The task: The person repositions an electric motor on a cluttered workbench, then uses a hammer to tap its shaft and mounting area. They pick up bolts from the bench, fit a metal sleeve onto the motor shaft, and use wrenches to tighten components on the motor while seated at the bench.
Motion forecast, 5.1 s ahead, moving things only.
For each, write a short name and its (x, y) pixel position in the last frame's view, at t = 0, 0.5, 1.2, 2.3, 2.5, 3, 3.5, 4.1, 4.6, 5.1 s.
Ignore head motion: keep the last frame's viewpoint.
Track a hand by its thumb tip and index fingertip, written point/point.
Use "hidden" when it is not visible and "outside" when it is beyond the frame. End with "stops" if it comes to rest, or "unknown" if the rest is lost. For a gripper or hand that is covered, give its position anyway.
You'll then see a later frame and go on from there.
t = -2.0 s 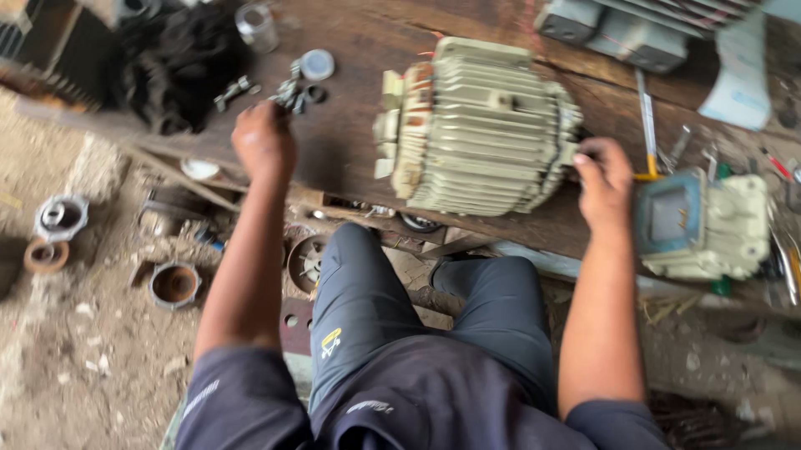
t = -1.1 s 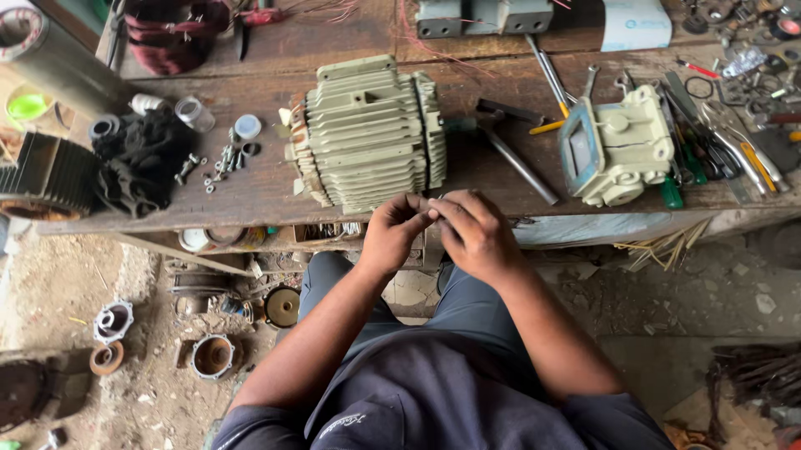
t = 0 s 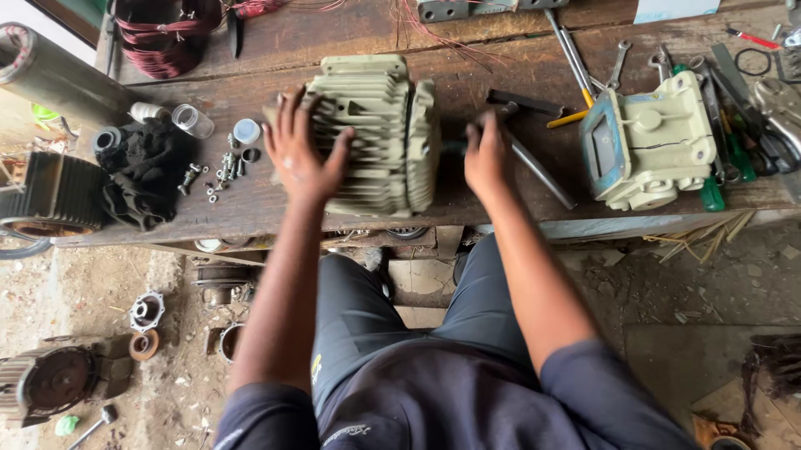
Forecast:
steel bolt: (475, 133) (455, 158) (439, 143) hidden hidden hidden hidden hidden hidden hidden
left hand: (352, 129)/(316, 95) (314, 121)/(299, 82) (407, 152)/(410, 131) (408, 137)/(402, 108) (411, 134)/(402, 110) (410, 124)/(402, 108) (413, 117)/(402, 105) (417, 108)/(406, 99) (419, 103)/(406, 95) (404, 95)/(389, 60)
right hand: (467, 118)/(476, 113) (462, 168)/(466, 160) (442, 153)/(445, 141) (469, 155)/(468, 152) (467, 155)/(468, 148) (469, 141)/(469, 142) (473, 135)/(475, 136) (468, 144)/(471, 127) (467, 125)/(470, 112) (470, 124)/(471, 111)

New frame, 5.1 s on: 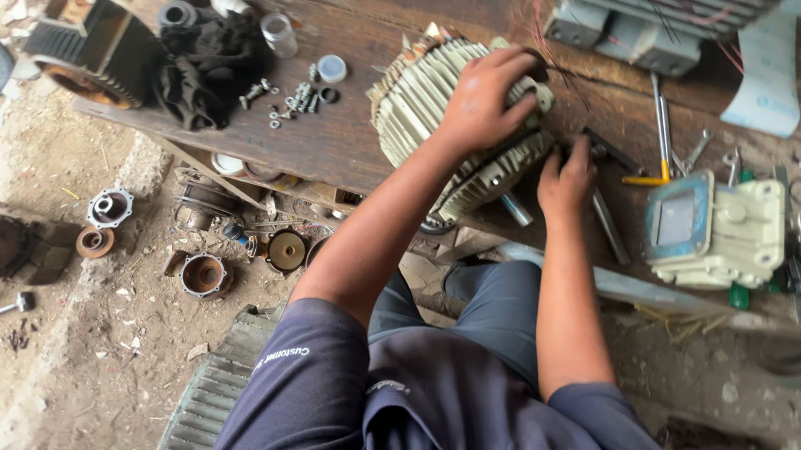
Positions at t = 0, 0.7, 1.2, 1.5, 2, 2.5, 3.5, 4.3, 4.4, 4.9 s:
pale green finned electric motor: (459, 125) (449, 195) stops
steel bolt: hidden hidden hidden hidden (293, 118) (428, 255) (451, 221) (469, 221) (471, 220) (480, 219)
left hand: (530, 101)/(533, 62) (301, 101)/(304, 97) (298, 111)/(297, 97) (301, 113)/(310, 106) (309, 113)/(308, 108) (419, 262)/(420, 259) (441, 226)/(449, 216) (447, 226)/(456, 217) (454, 226)/(463, 217) (470, 222)/(481, 218)
right hand: (557, 150)/(564, 139) (572, 153)/(574, 149) (578, 153)/(577, 149) (582, 151)/(580, 147) (574, 145)/(572, 145) (551, 160)/(551, 169) (451, 220)/(458, 213) (464, 213)/(470, 209) (466, 213)/(473, 208) (477, 210)/(480, 216)

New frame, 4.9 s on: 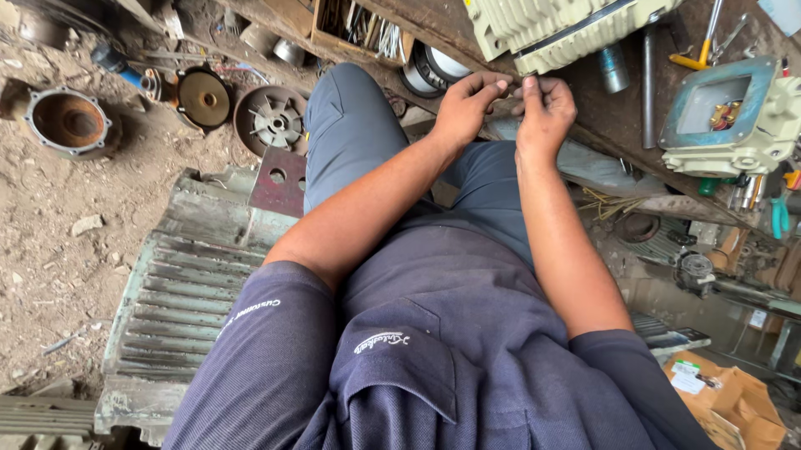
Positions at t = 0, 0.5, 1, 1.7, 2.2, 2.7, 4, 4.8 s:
left hand: (506, 79)/(514, 76) (501, 84)/(508, 82) (494, 85)/(497, 88) (503, 74)/(505, 77) (502, 69)/(504, 72) (514, 66)/(512, 73) (493, 61)/(494, 72) outside
right hand: (530, 63)/(530, 72) (534, 69)/(522, 78) (531, 73)/(520, 80) (528, 59)/(517, 71) (530, 53)/(518, 59) (529, 52)/(518, 58) (526, 54)/(507, 62) (518, 61)/(505, 69)

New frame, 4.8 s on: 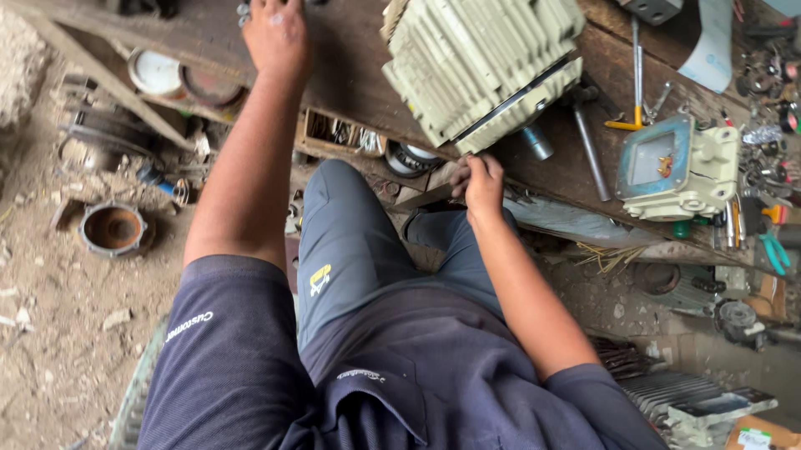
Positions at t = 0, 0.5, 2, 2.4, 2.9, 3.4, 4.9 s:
left hand: (299, 16)/outside (319, 14)/(310, 8) (416, 178)/(413, 175) (422, 177)/(417, 175) (418, 180)/(413, 179) (417, 179)/(413, 178) (510, 130)/(505, 145)
right hand: (471, 145)/(462, 152) (466, 157)/(462, 161) (450, 135)/(449, 140) (453, 135)/(454, 139) (446, 142)/(436, 150) (447, 140)/(445, 143) (539, 210)/(547, 206)

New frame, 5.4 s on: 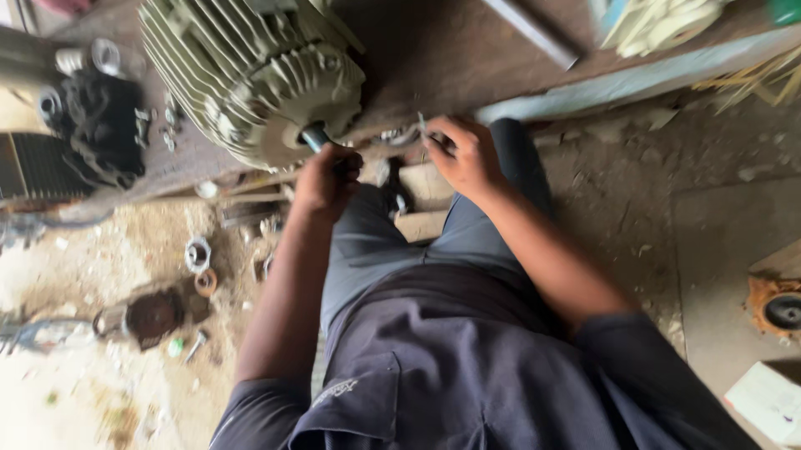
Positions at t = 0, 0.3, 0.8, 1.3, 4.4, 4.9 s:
pale green finned electric motor: (257, 72) (237, 91) (260, 145) (259, 161) (259, 161) (273, 141)
steel bolt: (423, 124) (371, 138) (353, 145) (333, 152) hidden hidden
left hand: (345, 144)/(348, 153) (294, 183)/(298, 191) (291, 190)/(324, 190) (327, 162)/(343, 160) (319, 163)/(329, 166) (327, 162)/(343, 162)
right hand: (426, 142)/(429, 134) (378, 152)/(379, 146) (341, 166)/(338, 159) (332, 152)/(328, 147) unknown

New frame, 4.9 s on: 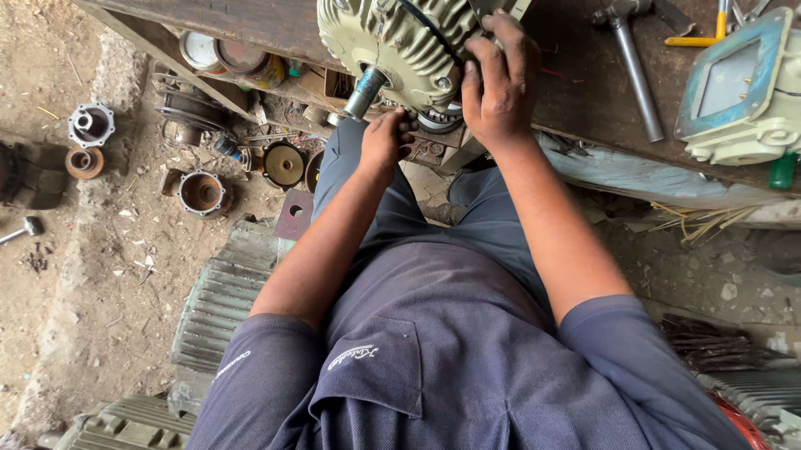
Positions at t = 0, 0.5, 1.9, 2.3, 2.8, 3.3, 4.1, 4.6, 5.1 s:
pale green finned electric motor: (411, 45) (410, 46) (412, 37) (420, 10) outside stops
left hand: (402, 101)/(415, 109) (408, 99)/(412, 106) (405, 98)/(412, 105) (407, 100)/(413, 113) (397, 106)/(407, 110) (393, 107)/(401, 113) (396, 108)/(401, 114) (394, 120)/(401, 124) (386, 149)/(389, 137)
right hand: (473, 60)/(471, 42) (471, 65)/(471, 45) (465, 66)/(468, 44) (465, 65)/(471, 41) (458, 69)/(467, 44) (455, 76)/(462, 43) (464, 77)/(465, 49) outside outside

